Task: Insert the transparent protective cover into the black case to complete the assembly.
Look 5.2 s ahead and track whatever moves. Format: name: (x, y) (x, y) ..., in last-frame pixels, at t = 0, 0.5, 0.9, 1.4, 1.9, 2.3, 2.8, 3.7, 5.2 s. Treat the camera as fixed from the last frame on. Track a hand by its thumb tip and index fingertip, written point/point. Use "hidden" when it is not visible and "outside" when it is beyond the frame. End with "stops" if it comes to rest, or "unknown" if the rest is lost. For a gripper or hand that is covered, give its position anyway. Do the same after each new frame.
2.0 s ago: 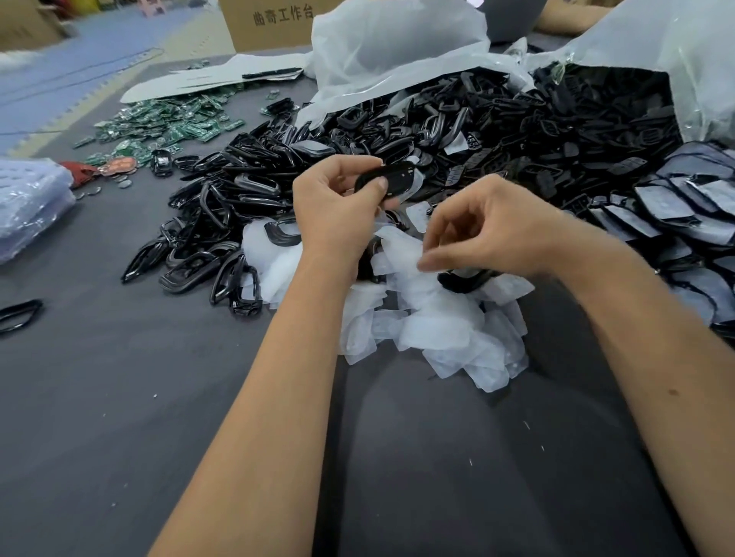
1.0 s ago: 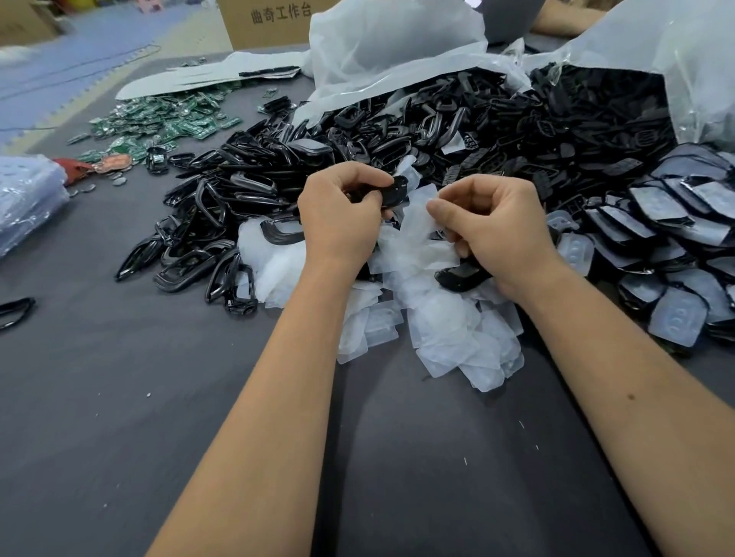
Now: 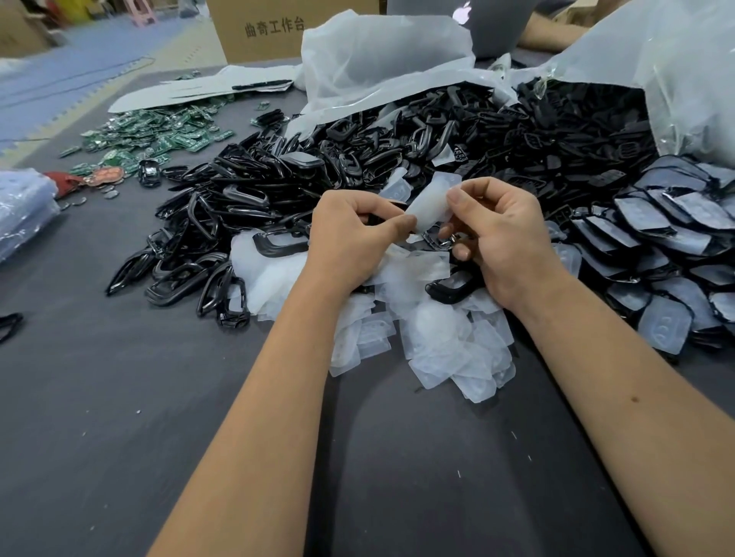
black key fob case: (374, 218) (374, 207) (382, 206) (383, 206) (394, 211) (402, 206) (381, 196) (409, 220) (416, 211)
black button insert: hidden hidden (383, 208) (388, 207) (406, 231) (421, 250) (421, 250) (415, 221) (421, 212)
transparent protective cover: (438, 198) (477, 186) (471, 187) (454, 191) (423, 206) (417, 208) (443, 244) (438, 245) (433, 245)
transparent protective cover: (430, 204) (417, 197) (434, 239) (434, 239) hidden hidden hidden hidden hidden
left hand: (415, 218)/(408, 223) (403, 221)/(402, 223) (376, 204)/(383, 205) (384, 215)/(379, 192) (406, 221)/(402, 204) (407, 222)/(407, 196) (369, 211)/(374, 190) (387, 238)/(412, 203) (408, 220)/(409, 204)
right hand: (447, 195)/(451, 201) (486, 188)/(491, 191) (484, 184)/(487, 191) (463, 184)/(460, 186) (432, 198)/(434, 196) (432, 199)/(440, 202) (445, 215)/(435, 236) (424, 208)/(426, 212) (423, 205)/(436, 219)

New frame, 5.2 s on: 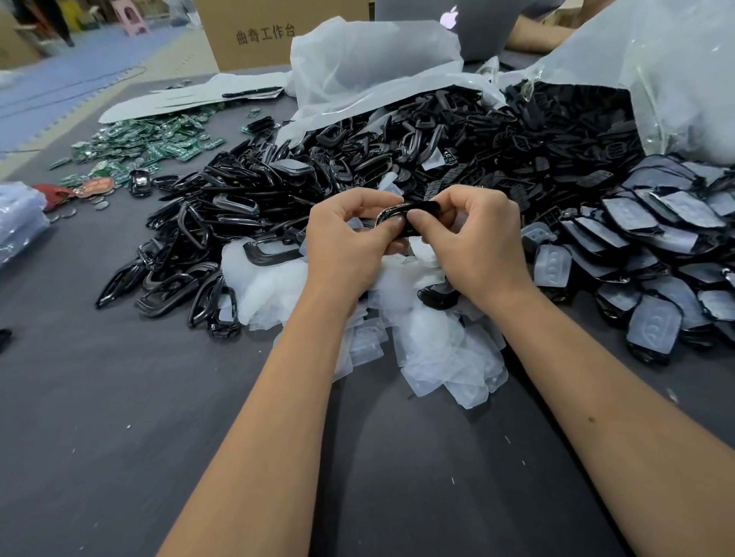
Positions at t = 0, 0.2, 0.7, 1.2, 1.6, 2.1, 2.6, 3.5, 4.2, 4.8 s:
black key fob case: (407, 216) (406, 215) (383, 211) (394, 219) (397, 218) (405, 216) (407, 215) (409, 218) (415, 218) (406, 220)
black button insert: (408, 218) (409, 216) (390, 211) (395, 222) hidden hidden hidden hidden hidden hidden
transparent protective cover: (424, 249) (425, 249) (437, 219) (415, 208) (409, 217) (407, 219) (407, 215) (409, 219) (415, 219) (406, 223)
left hand: (398, 225)/(399, 209) (398, 223)/(400, 204) (372, 222)/(377, 202) (386, 227)/(388, 209) (394, 223)/(392, 207) (372, 232)/(399, 206) (382, 227)/(405, 205) (397, 225)/(402, 210) (402, 227)/(405, 211) (408, 227)/(402, 213)
right hand: (413, 210)/(427, 224) (410, 208)/(424, 218) (427, 223)/(441, 180) (422, 205)/(419, 196) (418, 210)/(431, 188) (418, 203)/(438, 196) (420, 195)/(443, 194) (417, 207)/(434, 205) (430, 210)/(420, 213) (418, 208)/(410, 216)

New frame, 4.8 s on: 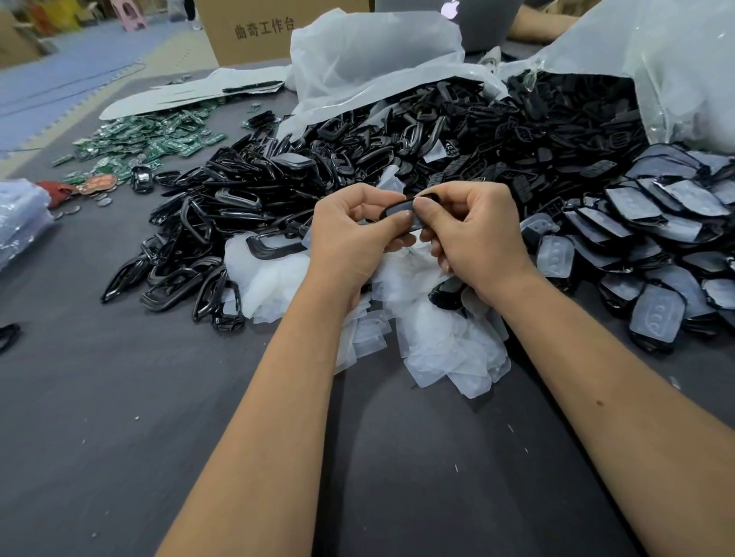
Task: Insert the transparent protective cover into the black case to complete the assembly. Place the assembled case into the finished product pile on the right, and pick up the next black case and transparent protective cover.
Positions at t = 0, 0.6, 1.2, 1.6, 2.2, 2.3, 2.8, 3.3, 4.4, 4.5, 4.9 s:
black key fob case: (408, 212) (386, 211) (397, 189) (399, 193) (408, 203) (408, 202) (410, 205) (471, 205) hidden hidden hidden
black button insert: hidden hidden (400, 190) (402, 195) (410, 203) (410, 202) (411, 205) (473, 205) hidden hidden hidden
transparent protective cover: (408, 216) (384, 206) hidden hidden hidden hidden hidden hidden hidden hidden hidden
black key fob case: hidden hidden hidden hidden hidden hidden hidden hidden (429, 216) (413, 212) (376, 181)
left hand: (410, 219)/(403, 205) (368, 196)/(380, 199) (387, 194)/(390, 189) (385, 198)/(395, 192) (395, 196)/(394, 194) (393, 198)/(395, 195) (391, 202)/(398, 194) (445, 222)/(451, 209) (413, 219)/(417, 209) (396, 223)/(409, 213) (379, 182)/(386, 187)
right hand: (420, 200)/(412, 209) (401, 210)/(395, 196) (418, 206)/(408, 187) (417, 217)/(419, 188) (420, 210)/(420, 183) (420, 211)/(421, 182) (422, 214)/(423, 177) (492, 216)/(483, 196) (463, 209)/(433, 200) (438, 214)/(421, 198) (434, 194)/(427, 187)

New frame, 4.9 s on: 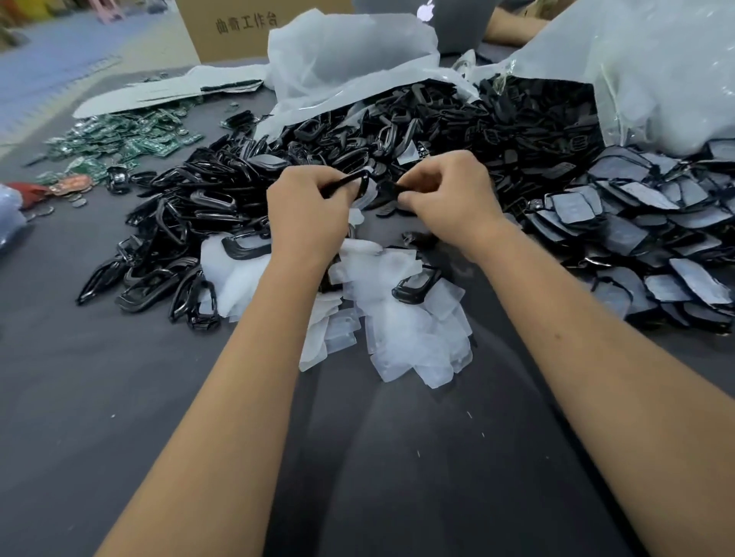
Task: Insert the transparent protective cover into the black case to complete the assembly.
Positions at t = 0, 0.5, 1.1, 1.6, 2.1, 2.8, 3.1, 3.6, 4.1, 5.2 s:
black key fob case: (348, 184) (342, 205) (359, 205) (357, 214) (368, 218) (371, 213) (310, 178) (331, 171) (341, 202) (345, 198)
black button insert: (393, 189) (377, 205) (402, 200) (372, 217) (373, 220) (371, 216) (315, 178) (336, 170) (345, 201) (351, 197)
transparent protective cover: hidden hidden hidden hidden hidden hidden (355, 256) (398, 199) (387, 196) (407, 189)
left hand: (350, 184)/(357, 189) (319, 228)/(342, 198) (337, 215)/(342, 203) (338, 229)/(351, 206) (363, 226)/(361, 213) (362, 221)/(357, 209) (299, 190)/(290, 183) (323, 187)/(311, 179) (331, 212)/(331, 194) (338, 209)/(332, 190)
right hand: (404, 196)/(399, 189) (387, 220)/(393, 212) (412, 200)/(419, 195) (387, 215)/(372, 205) (381, 219)/(389, 216) (377, 213)/(390, 214) (336, 278)/(351, 254) (408, 189)/(401, 203) (387, 204)/(397, 202) (415, 188)/(422, 189)

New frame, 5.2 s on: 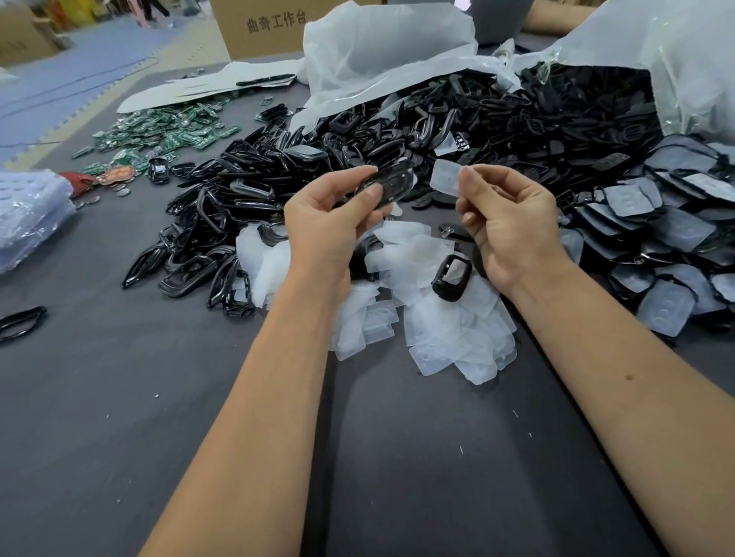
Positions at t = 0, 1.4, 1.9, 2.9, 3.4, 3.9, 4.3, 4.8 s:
black key fob case: (385, 186) (411, 208) (414, 207) (416, 211) (414, 209) (403, 203) (403, 186) (399, 185)
black button insert: (390, 186) hidden hidden hidden hidden hidden (405, 186) (402, 186)
transparent protective cover: (449, 178) (411, 211) (414, 209) (417, 212) (414, 211) (400, 200) hidden hidden
left hand: (377, 198)/(372, 178) (403, 214)/(407, 197) (401, 212)/(406, 194) (405, 219)/(406, 203) (406, 218)/(403, 201) (386, 211)/(387, 195) (392, 194)/(392, 201) (389, 186)/(387, 195)
right hand: (457, 177)/(466, 178) (423, 194)/(434, 201) (420, 192)/(445, 205) (440, 201)/(430, 206) (425, 201)/(414, 198) (403, 209)/(406, 194) (423, 186)/(419, 201) (427, 203)/(420, 180)

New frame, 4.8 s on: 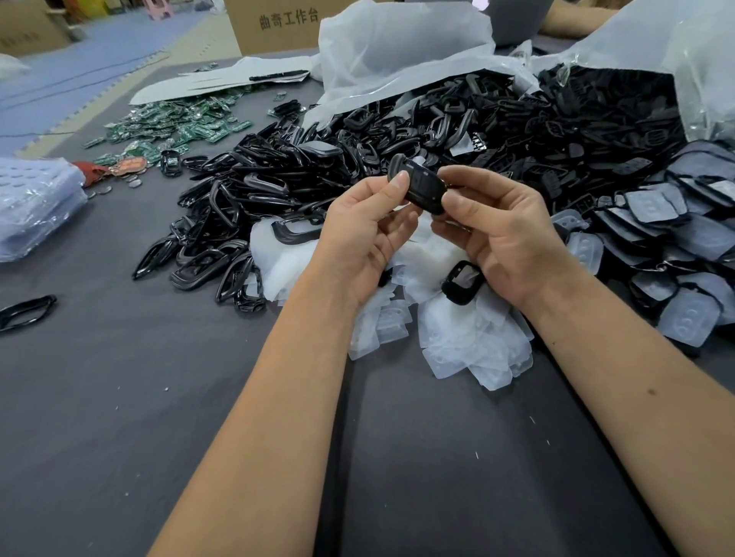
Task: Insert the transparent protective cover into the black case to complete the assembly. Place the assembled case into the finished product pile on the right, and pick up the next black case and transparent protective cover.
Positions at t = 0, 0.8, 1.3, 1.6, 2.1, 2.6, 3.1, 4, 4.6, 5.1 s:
black key fob case: (418, 184) (419, 187) (426, 183) (508, 175) hidden hidden hidden hidden hidden hidden
black button insert: (421, 185) (422, 188) (429, 185) (510, 176) hidden hidden hidden hidden hidden hidden
black key fob case: (463, 283) (463, 283) (463, 283) (463, 283) (463, 283) (463, 283) (468, 288) (418, 172) (397, 191) (384, 196)
black button insert: hidden hidden hidden hidden hidden hidden hidden (463, 189) (456, 194) (444, 193)
left hand: (408, 184)/(406, 194) (408, 183)/(412, 189) (413, 181)/(418, 184) (502, 179)/(489, 178) (706, 221)/(683, 216) (575, 188)/(560, 201) (412, 202)/(413, 218) (395, 172)/(403, 182) (374, 173)/(389, 198) (377, 204)/(382, 189)
right hand: (446, 203)/(440, 179) (442, 211)/(440, 175) (448, 210)/(447, 168) (530, 211)/(522, 170) outside/(669, 182) (674, 178)/(603, 175) (457, 277)/(471, 268) (463, 191)/(461, 178) (457, 190)/(459, 188) (444, 210)/(450, 184)

